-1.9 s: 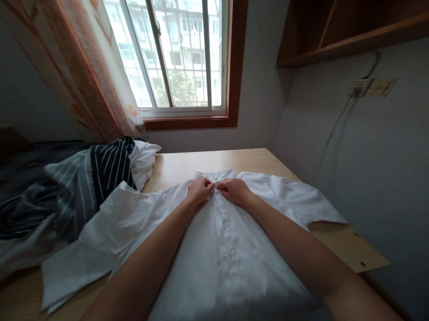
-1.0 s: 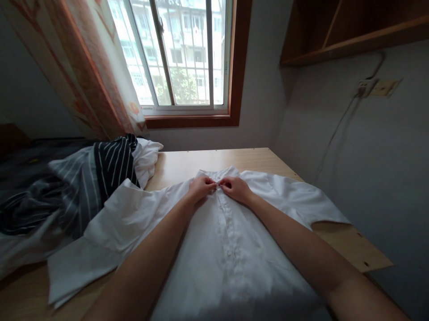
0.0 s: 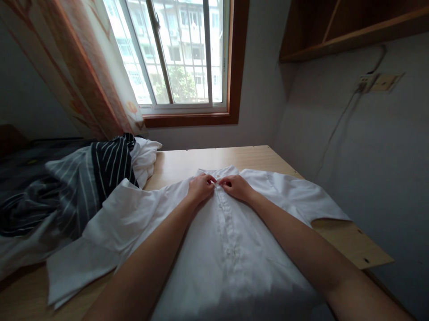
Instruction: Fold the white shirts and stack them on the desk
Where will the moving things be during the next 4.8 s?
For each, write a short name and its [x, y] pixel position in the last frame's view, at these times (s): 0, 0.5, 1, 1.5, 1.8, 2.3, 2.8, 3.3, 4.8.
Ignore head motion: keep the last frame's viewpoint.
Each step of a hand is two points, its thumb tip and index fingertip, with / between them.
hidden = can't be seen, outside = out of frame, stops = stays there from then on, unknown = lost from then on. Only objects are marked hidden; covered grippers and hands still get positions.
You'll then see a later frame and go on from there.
white button-up shirt: [227, 232] [226, 233] [226, 233] [226, 231] [226, 231] [227, 230] [226, 231] [226, 228] [221, 221]
left hand: [212, 184]/[215, 183] [217, 181]/[214, 182] [216, 179]/[213, 182] [213, 183]/[214, 181] [212, 184]/[210, 184] [206, 171]/[206, 178] [216, 185]/[214, 175] [215, 181]/[210, 172] [197, 181]/[192, 173]
right hand: [224, 185]/[218, 185] [224, 186]/[218, 187] [224, 186]/[219, 188] [228, 181]/[221, 181] [227, 182]/[221, 182] [228, 183]/[222, 184] [229, 176]/[223, 175] [214, 185]/[218, 174] unknown

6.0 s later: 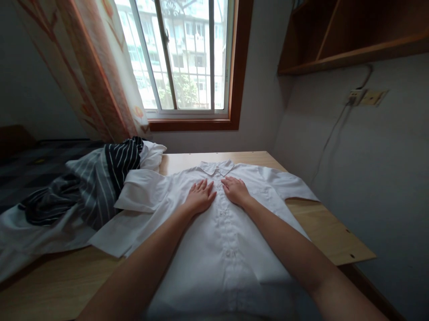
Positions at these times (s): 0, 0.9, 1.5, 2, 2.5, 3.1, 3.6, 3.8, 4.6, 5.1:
left hand: [216, 192]/[212, 183] [210, 186]/[210, 179] [216, 193]/[215, 186] [216, 193]/[217, 187] [215, 189]/[218, 187] [217, 185]/[217, 185] stops

